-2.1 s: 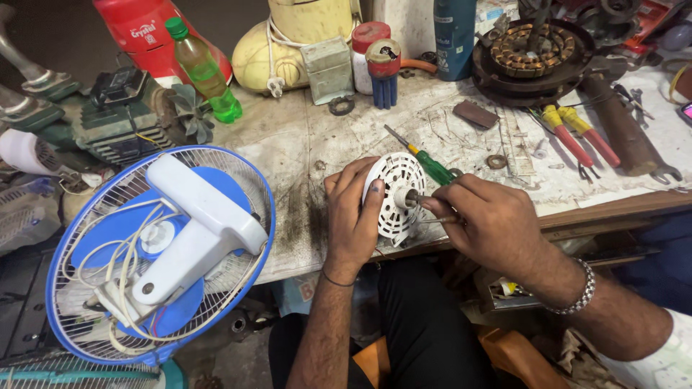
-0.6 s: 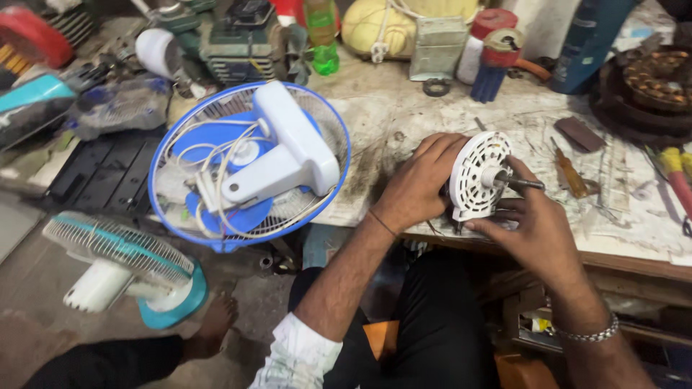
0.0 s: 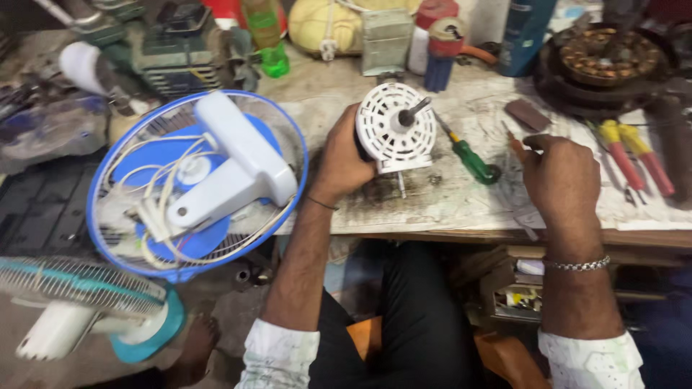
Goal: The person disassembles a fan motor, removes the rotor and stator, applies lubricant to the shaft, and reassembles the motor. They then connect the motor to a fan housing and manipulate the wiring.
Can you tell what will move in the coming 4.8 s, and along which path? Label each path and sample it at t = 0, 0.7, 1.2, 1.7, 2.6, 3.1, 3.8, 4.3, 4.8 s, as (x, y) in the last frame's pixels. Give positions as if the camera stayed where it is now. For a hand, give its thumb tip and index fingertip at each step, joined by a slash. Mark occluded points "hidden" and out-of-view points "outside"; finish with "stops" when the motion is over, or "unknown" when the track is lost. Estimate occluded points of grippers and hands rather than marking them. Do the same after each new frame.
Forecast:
fan motor with white slotted cover: (391, 132) (384, 158) (386, 158) (377, 161) (377, 160) (379, 161) (386, 161) stops
green-handled screwdriver: (463, 151) (453, 141) (478, 171) (460, 175) (459, 176) (460, 175) (460, 173) (455, 176) (452, 168)
left hand: (391, 155)/(376, 104) (382, 173)/(396, 132) (424, 175)/(393, 133) (399, 165)/(384, 135) (400, 163)/(383, 140) (401, 164)/(387, 139) (388, 155)/(396, 132) stops
right hand: (524, 151)/(526, 142) (460, 172)/(462, 149) (477, 187)/(486, 164) (463, 198)/(466, 174) (463, 195)/(470, 174) (467, 181)/(468, 169) (480, 197)/(447, 168) (454, 194)/(452, 167) (457, 177)/(449, 166)

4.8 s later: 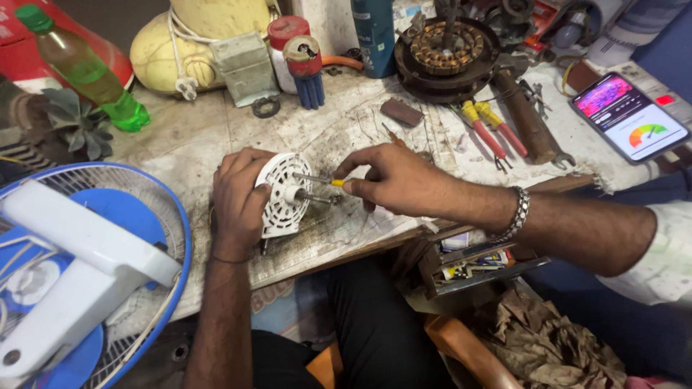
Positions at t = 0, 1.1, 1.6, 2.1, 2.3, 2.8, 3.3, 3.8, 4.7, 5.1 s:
right hand: (350, 191)/(341, 181) (375, 203)/(339, 175) (354, 203)/(351, 177) (355, 201)/(335, 181) (346, 203)/(330, 182) (344, 207)/(336, 184) (367, 206)/(337, 181) (372, 207)/(339, 180) (366, 197)/(339, 173) (364, 197)/(344, 172)

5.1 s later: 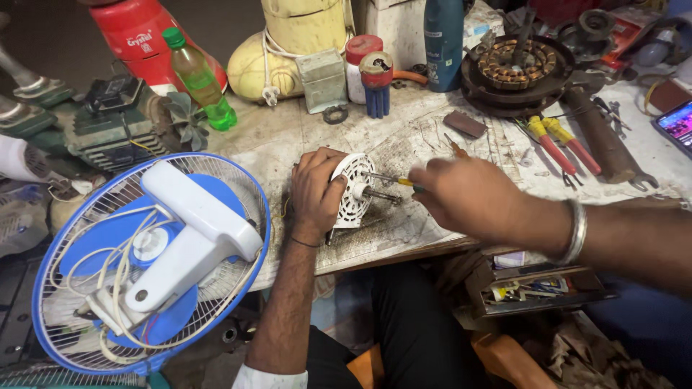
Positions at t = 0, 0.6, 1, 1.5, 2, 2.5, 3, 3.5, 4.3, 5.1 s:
green-handled screwdriver: (412, 184) (421, 187) (406, 160) (420, 238) (399, 227) (402, 229) (397, 223) (452, 166) stops
left hand: (346, 180)/(350, 162) (350, 200)/(348, 166) (344, 189)/(346, 174) (339, 187)/(342, 166) (337, 187)/(341, 169) (341, 185)/(342, 166) (342, 183)/(344, 164) (332, 170)/(344, 162) (355, 156)/(352, 160) (354, 156)/(352, 162)
right hand: (423, 203)/(407, 178) (414, 196)/(409, 177) (392, 179)/(395, 165) (428, 258)/(418, 231) (413, 252)/(396, 227) (420, 250)/(383, 227) (411, 244)/(387, 213) (453, 182)/(454, 155) (392, 190)/(397, 188) (393, 181)/(404, 209)

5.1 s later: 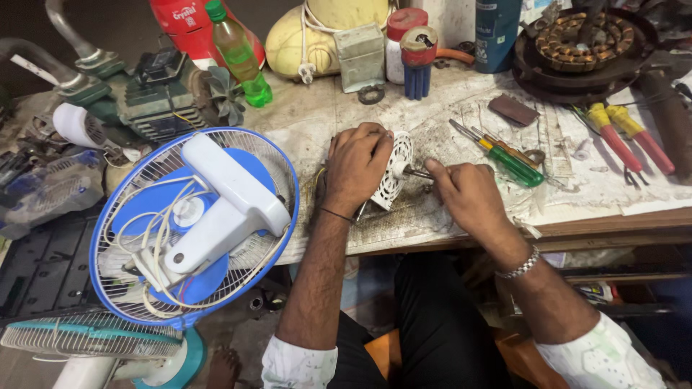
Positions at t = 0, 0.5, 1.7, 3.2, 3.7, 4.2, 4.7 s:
fan motor with white slotted cover: (383, 170) (379, 164) (376, 163) (421, 140) outside (521, 2) (424, 8)
white and blue fan base with cord: (228, 204) (228, 204) (234, 187) (275, 164) (351, 184) (395, 190) (390, 197)
left hand: (390, 139)/(387, 145) (367, 174)/(340, 141) (196, 217)/(216, 201) (213, 163)/(204, 128) (301, 171)/(293, 136) (363, 171)/(350, 136) (375, 156)/(331, 100)
right hand: (429, 167)/(438, 197) (429, 165)/(438, 178) (365, 189)/(405, 125) (409, 175)/(455, 127) (536, 68)/outside unknown

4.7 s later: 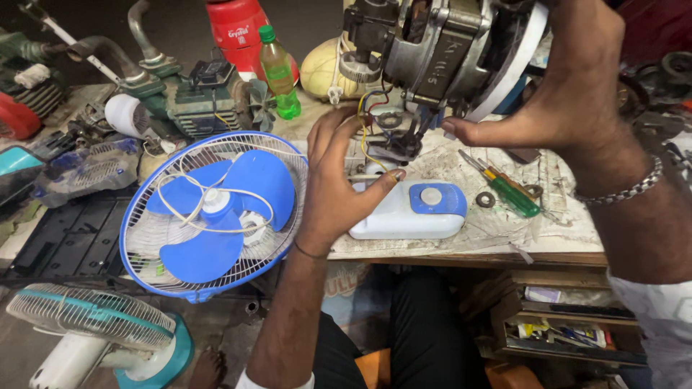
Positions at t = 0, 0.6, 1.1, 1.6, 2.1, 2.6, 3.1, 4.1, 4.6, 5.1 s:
fan motor with white slotted cover: (449, 54) (483, 32) (543, 25) (450, 60) (448, 57) (436, 62) (432, 61) (401, 95) (406, 93) (408, 93)
left hand: (392, 172)/(362, 119) (394, 164)/(386, 128) (397, 129)/(396, 120) (403, 176)/(389, 141) (377, 151)/(376, 128) (381, 145)/(386, 104) (374, 153)/(373, 122) (378, 174)/(345, 161) (336, 169)/(323, 133) (387, 180)/(340, 69)
right hand: (461, 122)/outside (468, 97)/outside (511, 92)/outside (447, 112)/(521, 19) (444, 111)/(515, 19) (438, 121)/(500, 26) (437, 121)/(499, 25) (423, 153)/(436, 38) (441, 133)/(441, 43) (441, 136)/(448, 34)

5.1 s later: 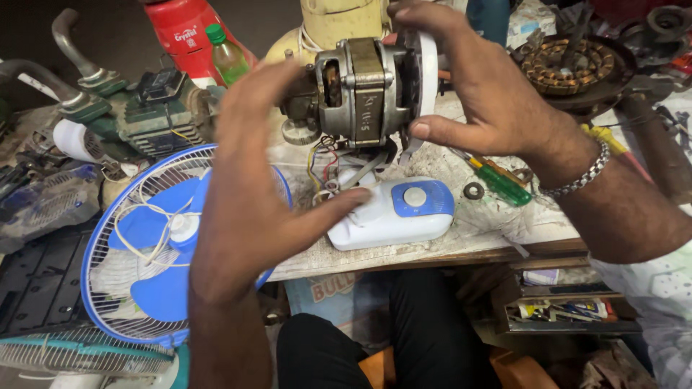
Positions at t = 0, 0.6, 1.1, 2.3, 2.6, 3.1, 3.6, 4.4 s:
fan motor with white slotted cover: (368, 91) (369, 77) (351, 66) (340, 49) (344, 47) (345, 48) (350, 49) (369, 49)
small amber tester screwdriver: (502, 171) (502, 171) (502, 171) (427, 148) (410, 139) (409, 137) (402, 129) (405, 126)
white and blue fan base with cord: (389, 214) (386, 211) (379, 183) stops
left hand: (356, 191)/(282, 76) (398, 137)/(359, 29) (391, 85)/outside (382, 52)/outside (386, 52)/outside (386, 52)/outside (391, 51)/outside (416, 51)/(349, 3)
right hand: (410, 135)/(404, 19) (348, 211)/(397, 156) (344, 189)/(373, 122) (420, 158)/(424, 137) (405, 152)/(404, 130) (407, 149)/(403, 132) (401, 142)/(412, 135) (415, 136)/(410, 127)

